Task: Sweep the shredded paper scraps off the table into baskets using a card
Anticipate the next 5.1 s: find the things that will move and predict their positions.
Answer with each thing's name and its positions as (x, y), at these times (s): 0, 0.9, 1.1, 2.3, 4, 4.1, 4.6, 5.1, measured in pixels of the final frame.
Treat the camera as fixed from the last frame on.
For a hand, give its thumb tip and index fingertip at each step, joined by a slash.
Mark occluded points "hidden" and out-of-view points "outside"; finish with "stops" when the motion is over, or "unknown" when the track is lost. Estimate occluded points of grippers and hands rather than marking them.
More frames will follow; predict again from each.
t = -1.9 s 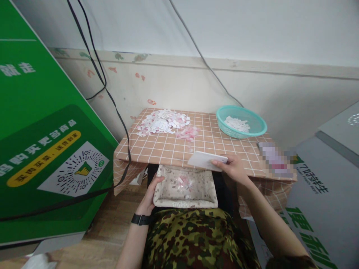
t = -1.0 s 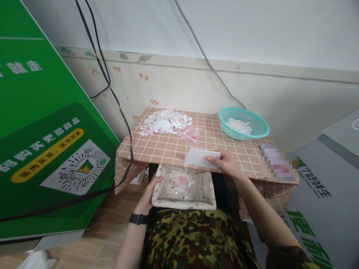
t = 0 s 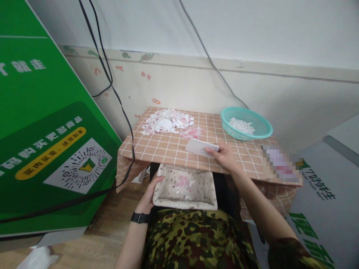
white card: (202, 148) (208, 140) (205, 144) (201, 149) (205, 142) (201, 144) (205, 141) (200, 144)
right hand: (207, 150)/(207, 153) (213, 142)/(214, 146) (210, 143)/(213, 148) (205, 152)/(203, 153) (209, 143)/(212, 147) (206, 144)/(210, 149) (210, 140)/(212, 144) (204, 145)/(205, 150)

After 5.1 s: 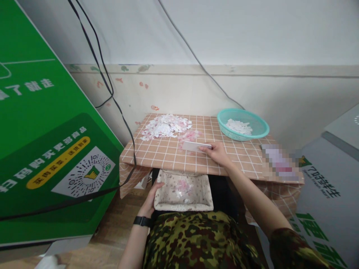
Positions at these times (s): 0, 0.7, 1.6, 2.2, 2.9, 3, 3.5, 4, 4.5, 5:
white card: (196, 146) (193, 147) (202, 156) (195, 161) (185, 160) (185, 162) (192, 139) (189, 143) (192, 140) (199, 134)
small pile of pink paper scraps: (190, 136) (188, 136) (187, 137) (187, 137) (187, 137) (187, 137) (183, 137) (186, 136) (186, 133) (182, 136)
right hand: (200, 148)/(202, 152) (197, 146)/(200, 150) (207, 157)/(207, 158) (199, 162)/(199, 162) (189, 162)/(187, 163) (190, 163)/(190, 164) (196, 141)/(195, 141) (194, 143)/(196, 146) (196, 140)/(198, 143) (203, 135)/(205, 139)

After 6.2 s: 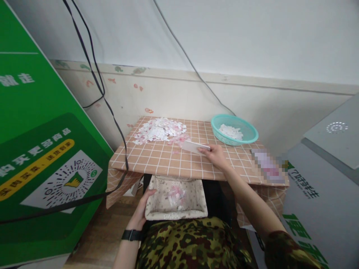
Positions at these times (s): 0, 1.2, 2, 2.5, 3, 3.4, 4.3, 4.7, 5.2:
white card: (195, 148) (200, 146) (191, 147) (196, 147) (204, 149) (202, 153) (191, 168) (184, 150) (187, 165)
right hand: (201, 148)/(200, 150) (204, 148)/(205, 151) (195, 148)/(195, 150) (201, 149)/(201, 149) (207, 151)/(207, 152) (204, 155)/(204, 157) (194, 170)/(190, 169) (188, 153)/(186, 151) (194, 164)/(193, 165)

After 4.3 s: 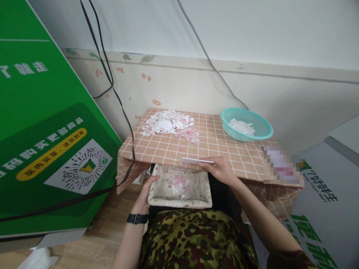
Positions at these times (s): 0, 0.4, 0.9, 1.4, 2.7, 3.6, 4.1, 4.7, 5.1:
white card: (198, 161) (191, 144) (195, 159) (211, 142) (201, 149) (195, 146) (197, 150) (195, 151) (198, 156)
right hand: (202, 164)/(197, 163) (196, 147)/(193, 145) (202, 158)/(200, 159) (215, 143)/(216, 147) (207, 148)/(206, 150) (200, 147)/(200, 150) (201, 152)/(199, 152) (200, 154)/(199, 153) (204, 157)/(201, 157)

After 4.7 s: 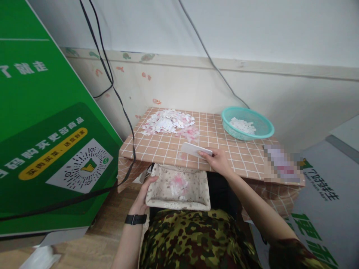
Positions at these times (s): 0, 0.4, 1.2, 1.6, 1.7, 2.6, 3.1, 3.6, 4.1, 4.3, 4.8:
white card: (196, 150) (199, 155) (207, 145) (204, 144) (203, 144) (205, 145) (195, 143) (198, 159) (205, 137) (199, 132) (200, 136)
floral fabric basket: (178, 188) (178, 189) (180, 189) (180, 188) (180, 188) (181, 188) (180, 189) (181, 189) (183, 189) (184, 190) (184, 193)
left hand: (158, 178)/(163, 175) (158, 178)/(163, 174) (159, 178)/(164, 175) (159, 178)/(164, 175) (159, 178)/(164, 175) (160, 178)/(165, 174) (160, 178)/(165, 174) (160, 178)/(164, 172) (162, 180)/(166, 175) (163, 181)/(165, 173) (164, 184)/(167, 178)
right hand: (201, 153)/(199, 152) (205, 156)/(202, 156) (212, 145)/(213, 147) (208, 145)/(209, 149) (208, 145)/(209, 149) (208, 147)/(208, 149) (199, 145)/(200, 148) (204, 160)/(203, 162) (209, 137)/(209, 140) (203, 133)/(205, 137) (204, 135)/(207, 139)

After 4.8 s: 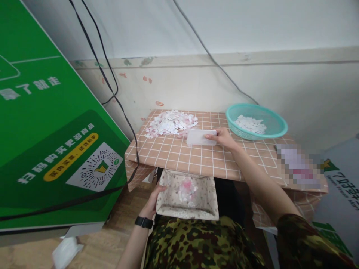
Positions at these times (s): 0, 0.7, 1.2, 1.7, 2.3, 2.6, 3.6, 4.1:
white card: (201, 137) (202, 133) (206, 134) (198, 136) (201, 139) (205, 151) (195, 152) (202, 155)
floral fabric basket: (187, 196) (187, 200) (186, 199) (185, 198) (185, 194) (184, 193) (181, 194) (181, 193)
left hand: (166, 187)/(170, 180) (164, 192)/(169, 188) (163, 190)/(166, 185) (164, 188)/(168, 183) (163, 183)/(167, 179) (162, 182)/(167, 179) (160, 181)/(164, 176) (159, 182)/(164, 177)
right hand: (206, 137)/(209, 140) (207, 133)/(208, 138) (208, 133)/(211, 138) (203, 136)/(207, 142) (205, 140)/(206, 143) (210, 154)/(207, 154) (201, 153)/(196, 151) (208, 156)/(206, 155)

